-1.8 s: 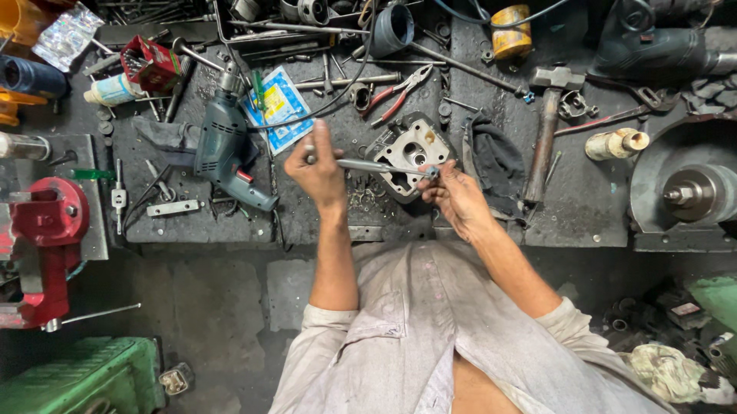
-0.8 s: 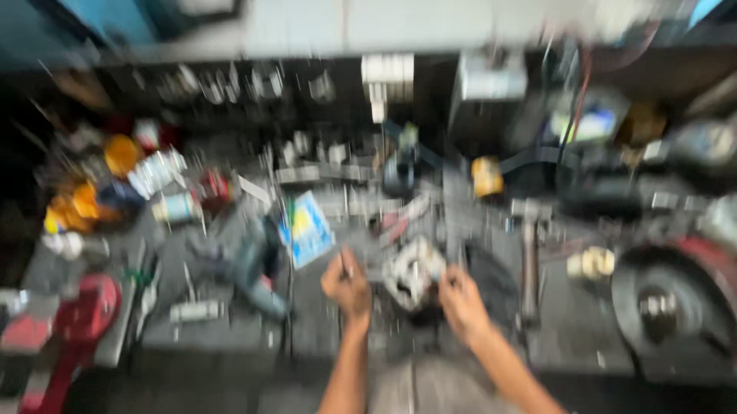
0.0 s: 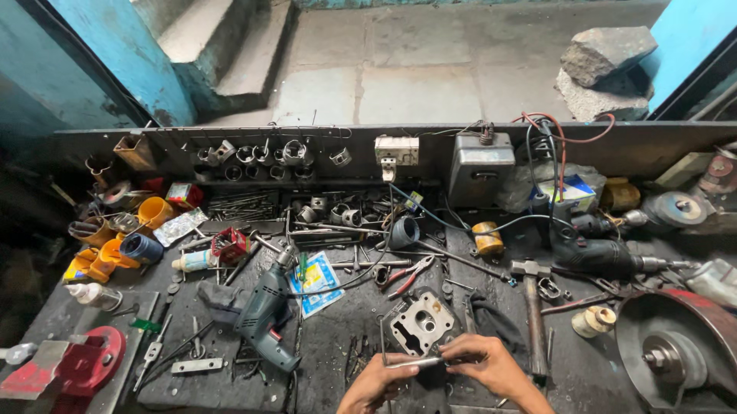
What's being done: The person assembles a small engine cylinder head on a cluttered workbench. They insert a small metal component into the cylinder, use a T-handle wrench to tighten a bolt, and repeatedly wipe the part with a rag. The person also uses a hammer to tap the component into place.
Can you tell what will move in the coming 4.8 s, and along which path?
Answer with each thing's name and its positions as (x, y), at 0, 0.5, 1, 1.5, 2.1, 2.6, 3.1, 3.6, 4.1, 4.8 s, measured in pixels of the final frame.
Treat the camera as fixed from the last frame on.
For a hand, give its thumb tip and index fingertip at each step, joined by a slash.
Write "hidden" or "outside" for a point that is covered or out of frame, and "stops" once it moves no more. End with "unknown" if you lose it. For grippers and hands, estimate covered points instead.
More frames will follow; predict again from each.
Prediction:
steel T-handle wrench with blue cutter tip: (415, 363) (404, 368) (390, 363) (404, 352) (417, 346) (413, 339) (410, 341) (411, 343) (494, 345) (469, 354)
small engine cylinder head: (423, 323) (423, 323) (423, 323) (423, 323) (423, 323) (423, 323) (423, 323) (423, 323) (423, 323) (437, 336)
left hand: (414, 369)/(421, 365) (407, 380)/(410, 371) (393, 377)/(400, 364) (404, 366)/(411, 354) (416, 350)/(419, 343) (385, 314)/(401, 321) (386, 315)/(404, 323) (388, 319)/(403, 329) (454, 367)/(450, 344) (419, 334)/(418, 321)
right hand: (450, 370)/(443, 354) (440, 380)/(437, 360) (446, 360)/(433, 382) (457, 355)/(438, 375) (457, 337)/(450, 357) (457, 334)/(451, 361) (452, 334)/(455, 379) (455, 338)/(460, 382) (513, 318)/(488, 303) (472, 368)/(470, 352)

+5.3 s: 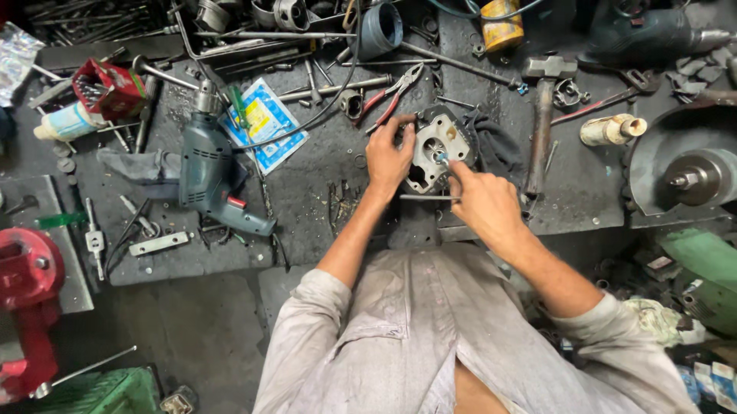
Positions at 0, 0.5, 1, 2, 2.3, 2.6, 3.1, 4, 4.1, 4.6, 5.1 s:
steel T-handle wrench with blue cutter tip: (455, 176) (440, 165) (447, 179) (438, 166) (445, 179) (441, 174) (437, 177) (442, 195) (447, 195) (442, 200) (428, 176)
small engine cylinder head: (435, 151) (431, 154) (428, 155) (431, 156) (430, 155) (426, 152) (407, 150) stops
left hand: (411, 128)/(410, 117) (411, 134)/(409, 127) (409, 147)/(408, 139) (407, 138)/(405, 131) (411, 152)/(410, 141) (404, 146)/(403, 138) (410, 158)/(404, 164) (405, 191)/(400, 161) (430, 177)/(429, 145) (508, 164)/(506, 145) (384, 201)/(385, 211)
right hand: (453, 184)/(455, 168) (448, 192)/(448, 161) (458, 181)/(437, 187) (444, 203)/(447, 165) (442, 214)/(455, 183) (454, 179)/(434, 186) (501, 181)/(522, 148) (445, 213)/(449, 198) (446, 209)/(444, 200) (454, 189)/(442, 190) (425, 199)/(430, 171)

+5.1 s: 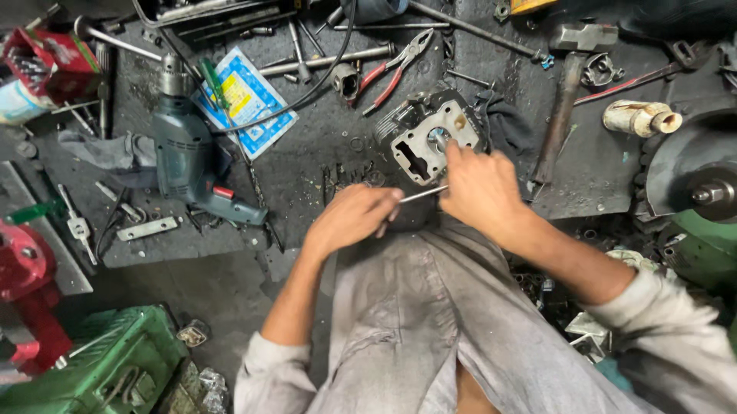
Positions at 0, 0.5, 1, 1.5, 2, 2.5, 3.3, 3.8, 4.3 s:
steel T-handle wrench with blue cutter tip: (453, 159) (453, 181) (473, 177) (449, 164) (447, 167) (449, 177) (455, 184) (442, 168) (456, 208)
small engine cylinder head: (433, 138) (433, 138) (433, 138) (435, 144) (415, 152) stops
left hand: (404, 192)/(402, 197) (400, 179)/(396, 143) (557, 173)/(546, 154) (407, 150)/(411, 128) (455, 184)/(441, 185) (397, 215)/(357, 161) (506, 135)/(475, 129) (397, 217)/(392, 212) (410, 222)/(394, 180)
right hand: (448, 186)/(456, 152) (451, 197)/(458, 186) (472, 160)/(467, 162) (537, 183)/(566, 139) (484, 215)/(465, 160) (447, 197)/(451, 175) (506, 181)/(487, 157) (447, 197)/(447, 156) (454, 224)/(456, 197)

